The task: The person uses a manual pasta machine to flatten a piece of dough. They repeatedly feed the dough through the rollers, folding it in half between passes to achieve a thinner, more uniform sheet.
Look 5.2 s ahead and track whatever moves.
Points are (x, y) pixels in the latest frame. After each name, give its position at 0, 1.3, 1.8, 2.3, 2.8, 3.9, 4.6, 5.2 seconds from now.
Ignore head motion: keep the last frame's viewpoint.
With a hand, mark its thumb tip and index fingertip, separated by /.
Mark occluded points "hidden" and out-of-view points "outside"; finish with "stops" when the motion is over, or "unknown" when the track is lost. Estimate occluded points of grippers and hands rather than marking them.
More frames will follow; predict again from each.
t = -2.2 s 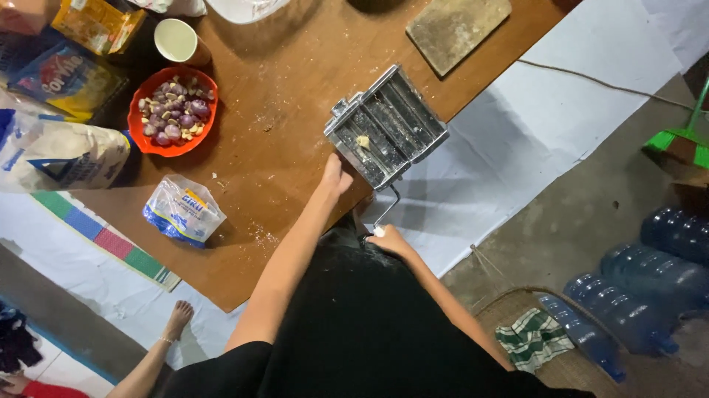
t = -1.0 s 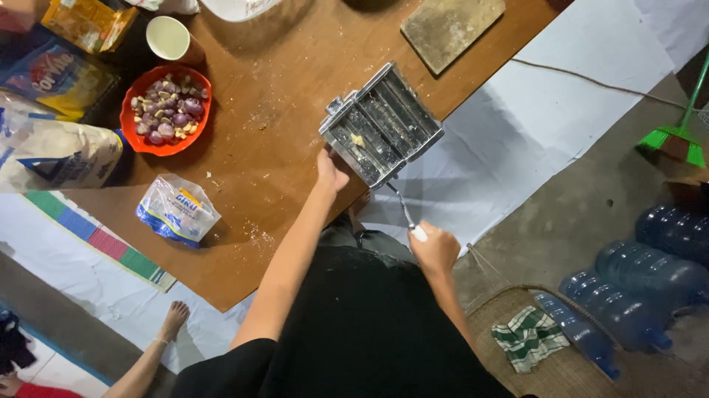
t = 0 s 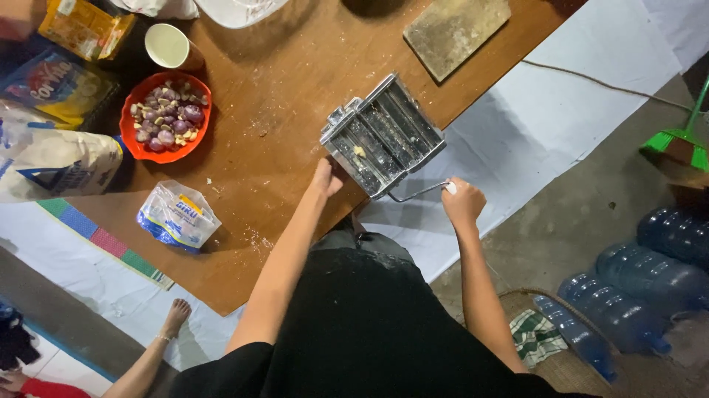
pale yellow piece of dough: (359, 151) (359, 151) (359, 151) (359, 151) hidden (323, 174) (324, 183) (305, 207)
pasta machine crank with white grip: (421, 192) (393, 208) (386, 216) (390, 220) (407, 206) (413, 191) (391, 199) (391, 200)
left hand: (337, 147)/(345, 143) (352, 158)/(355, 154) (344, 169)/(345, 150) (341, 157)/(337, 147) (336, 162)/(330, 144) (322, 168)/(319, 159) (334, 167)/(330, 159) (305, 201)/(309, 186)
right hand: (447, 183)/(450, 194) (372, 220)/(381, 218) (360, 244)/(372, 249) (373, 257)/(384, 262) (420, 223)/(428, 230) (424, 186)/(431, 181) (379, 210)/(386, 211) (392, 214)/(397, 210)

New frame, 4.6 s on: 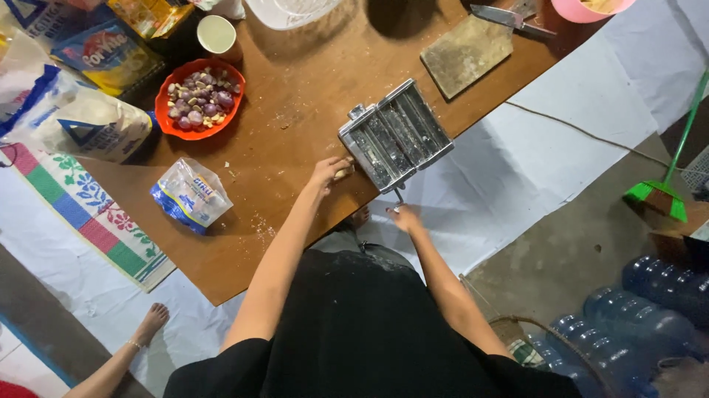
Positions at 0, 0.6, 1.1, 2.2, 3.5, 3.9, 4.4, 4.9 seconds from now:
pale yellow piece of dough: (345, 169) (331, 178) (368, 176) (383, 149) (378, 177) (376, 177) (376, 177) (380, 190)
left hand: (351, 161)/(348, 155) (326, 182)/(330, 170) (354, 185)/(359, 172) (353, 145)/(361, 131) (355, 150)/(385, 162) (352, 148)/(383, 162) (353, 150)/(383, 164) (364, 159)/(390, 173)
right hand: (386, 210)/(393, 213) (401, 210)/(406, 208) (385, 164)/(383, 164) (386, 140)/(386, 135) (378, 183)/(383, 179) (375, 190)/(377, 184) (376, 198)/(373, 189) (390, 178)/(393, 164)

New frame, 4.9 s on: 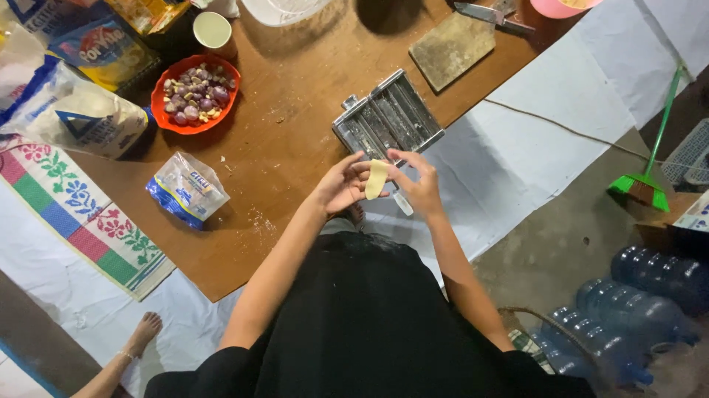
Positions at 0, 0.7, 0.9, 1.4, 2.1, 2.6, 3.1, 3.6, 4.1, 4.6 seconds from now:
pale yellow piece of dough: (377, 178) (377, 195) (379, 186) (372, 186) (385, 172) (376, 174) (375, 173) (380, 177) (379, 181) (389, 178)
left hand: (360, 150)/(385, 164) (385, 180)/(392, 177) (382, 170)/(389, 170) (385, 164)/(391, 162) (380, 180)/(380, 175) (374, 173)/(377, 174) (369, 175)/(375, 172) (378, 177)/(376, 164) (383, 182)/(378, 171) (389, 183)/(387, 168)
right hand: (385, 168)/(388, 154) (380, 174)/(380, 169) (392, 164)/(387, 161) (380, 172)/(382, 172) (395, 165)/(396, 163) (380, 178)/(382, 173) (376, 184)/(378, 177) (384, 174)/(384, 171) (379, 176)/(380, 174) (389, 183)/(391, 177)

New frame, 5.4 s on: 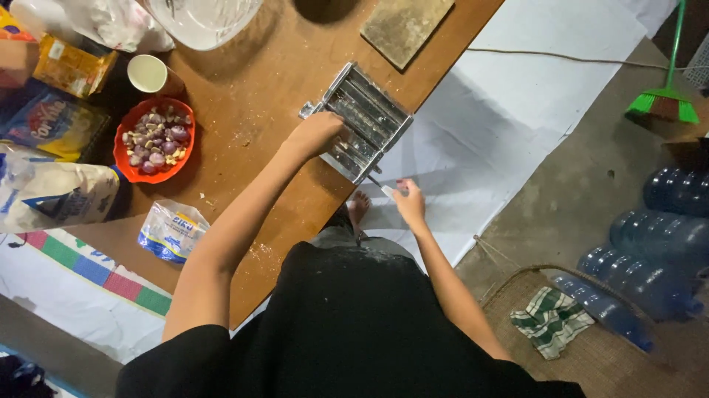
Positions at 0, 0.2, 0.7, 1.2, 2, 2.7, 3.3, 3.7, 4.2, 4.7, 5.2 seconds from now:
pasta machine crank with white grip: (382, 187) (381, 188) (379, 189) (375, 194) (372, 206) (387, 199) (396, 181) (399, 176) (398, 177) (389, 192) (381, 196)
left hand: (340, 142)/(345, 142) (340, 140)/(343, 146) (337, 143)/(340, 148) (341, 147)/(343, 145) (306, 158)/(311, 162) (316, 139)/(333, 133) (313, 143)/(329, 137) (320, 145)/(334, 139) (323, 150)/(336, 143) stops
right hand: (392, 189)/(397, 182) (380, 199)/(386, 188) (378, 200)/(384, 193) (365, 214)/(372, 206) (354, 237)/(366, 239) (386, 222)/(396, 229) (421, 173)/(429, 190) (426, 158)/(432, 172) (415, 165)/(418, 168) (391, 187)/(397, 183) (372, 208)/(380, 212)

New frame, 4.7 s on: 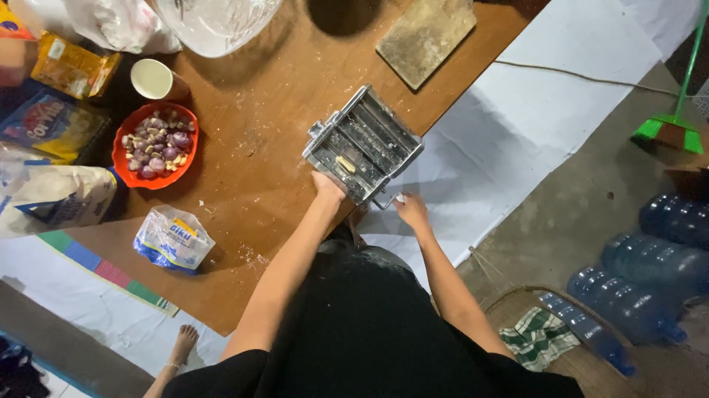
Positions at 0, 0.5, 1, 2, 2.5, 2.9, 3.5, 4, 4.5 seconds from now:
pasta machine crank with white grip: (390, 202) (381, 205) (375, 214) (380, 216) (391, 205) (401, 194) (399, 188) (386, 199) (380, 206)
left hand: (329, 158)/(343, 151) (329, 155)/(341, 148) (328, 152)/(341, 144) (331, 162)/(331, 153) (331, 166)/(328, 153) (328, 172)/(327, 156) stops
right hand: (393, 199)/(398, 194) (371, 217)/(379, 221) (355, 237)/(363, 241) (376, 247)/(382, 248) (407, 215)/(415, 225) (431, 191)/(433, 197) (421, 176)/(423, 181) (394, 196)/(399, 195) (365, 229)/(376, 223)

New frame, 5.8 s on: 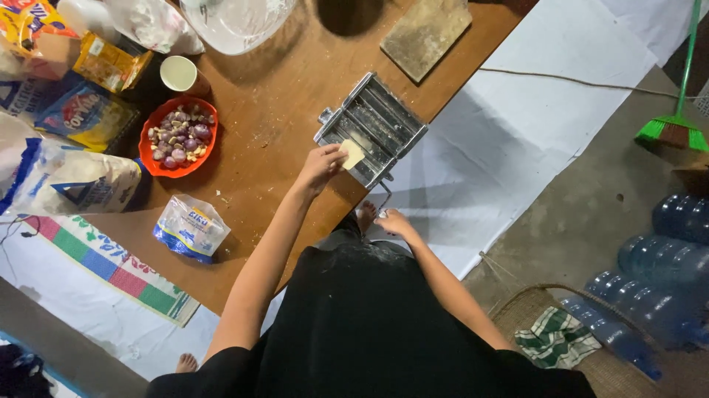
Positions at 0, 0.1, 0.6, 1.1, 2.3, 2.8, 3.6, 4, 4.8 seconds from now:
pale yellow piece of dough: (351, 154) (349, 158) (367, 130) (357, 134) stops
pasta machine crank with white grip: (385, 200) (386, 200) (386, 198) (386, 200) (394, 201) (409, 185) (403, 196) (390, 208) (387, 209)
left hand: (346, 152)/(347, 149) (344, 152)/(345, 151) (349, 108)/(360, 132) (340, 152)/(338, 149) (316, 160)/(319, 157) (325, 146)/(335, 143) (337, 157)/(345, 152) (339, 159)/(346, 153) (343, 160)/(341, 155)
right hand: (372, 222)/(380, 224) (371, 222)/(380, 224) (374, 220)/(382, 223) (372, 220)/(383, 217) (393, 224)/(402, 229) (435, 178)/(439, 186) (411, 190)/(414, 185) (376, 224)/(383, 226) (373, 239)/(383, 241)

